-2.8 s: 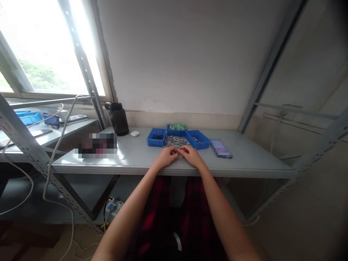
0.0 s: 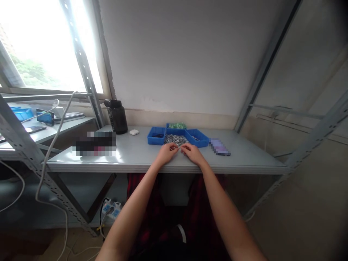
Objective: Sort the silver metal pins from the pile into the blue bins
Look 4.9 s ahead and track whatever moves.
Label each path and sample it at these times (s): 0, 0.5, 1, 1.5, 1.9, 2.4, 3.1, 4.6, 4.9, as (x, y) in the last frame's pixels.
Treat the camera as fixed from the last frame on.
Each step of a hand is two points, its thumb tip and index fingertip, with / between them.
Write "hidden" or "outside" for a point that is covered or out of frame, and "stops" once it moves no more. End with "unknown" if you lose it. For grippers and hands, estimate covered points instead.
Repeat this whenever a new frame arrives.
silver metal pin: (179, 148) (182, 146) (182, 150) (186, 145) (190, 144) stops
right hand: (182, 148)/(180, 149) (183, 147)/(182, 146) (184, 150)/(182, 150) (186, 146)/(184, 143) (191, 142)/(195, 135) (190, 142)/(195, 134) (190, 142)/(194, 134) (190, 143)/(192, 136) (190, 143)/(191, 137)

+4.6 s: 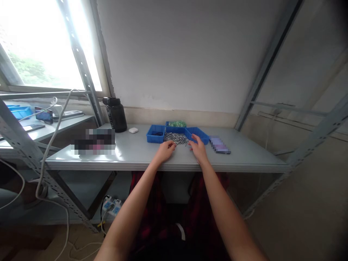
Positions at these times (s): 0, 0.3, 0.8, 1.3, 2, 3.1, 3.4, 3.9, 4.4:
silver metal pin: (189, 141) (189, 142) (194, 134) hidden hidden hidden hidden hidden hidden
right hand: (190, 140)/(191, 134) (190, 141)/(191, 135) (190, 140)/(190, 135) (192, 140)/(195, 133) (204, 152)/(203, 149) (180, 134)/(176, 133) (179, 142)/(176, 143) stops

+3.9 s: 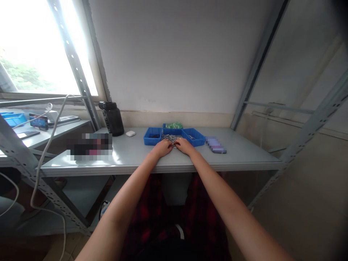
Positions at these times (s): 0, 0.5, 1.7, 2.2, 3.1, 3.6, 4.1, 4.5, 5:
left hand: (172, 147)/(173, 147) (169, 146)/(172, 146) (169, 140)/(170, 139) (168, 141)/(170, 137) (168, 142)/(171, 138) (173, 141)/(174, 138) (173, 143)/(173, 144) stops
right hand: (176, 144)/(173, 145) (175, 144)/(172, 144) (178, 141)/(176, 142) (172, 146)/(171, 146) (173, 142)/(170, 139) (174, 140)/(173, 140) (173, 140)/(174, 141) (175, 139)/(174, 138) (174, 142)/(173, 142)

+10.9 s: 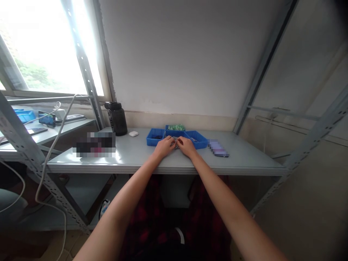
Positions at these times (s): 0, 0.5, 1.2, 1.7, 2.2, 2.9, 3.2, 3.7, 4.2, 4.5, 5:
right hand: (178, 141)/(176, 142) (176, 144)/(174, 145) (176, 143)/(175, 143) (179, 141)/(177, 142) (184, 137)/(184, 129) (183, 137)/(186, 128) (181, 140)/(178, 138) (179, 143)/(176, 144) (179, 144)/(176, 144) (175, 145)/(174, 144) (174, 150)/(176, 151)

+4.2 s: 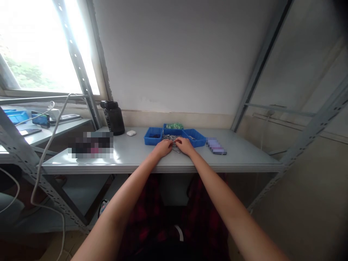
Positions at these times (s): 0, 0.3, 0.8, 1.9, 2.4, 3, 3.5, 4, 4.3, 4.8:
left hand: (170, 146)/(173, 146) (170, 143)/(173, 143) (169, 139)/(170, 138) (170, 140)/(172, 139) (172, 141)/(172, 137) (172, 141)/(172, 140) (173, 140)/(173, 139) (173, 140)/(173, 140) (172, 142)/(171, 141) (173, 142)/(172, 143)
right hand: (177, 142)/(174, 143) (173, 144)/(172, 142) (172, 149)/(174, 149) (175, 141)/(172, 138) (176, 139)/(174, 140) (175, 139)/(171, 138) (174, 139)/(171, 138) (174, 141)/(171, 142) (172, 140)/(172, 139) (176, 139)/(175, 138)

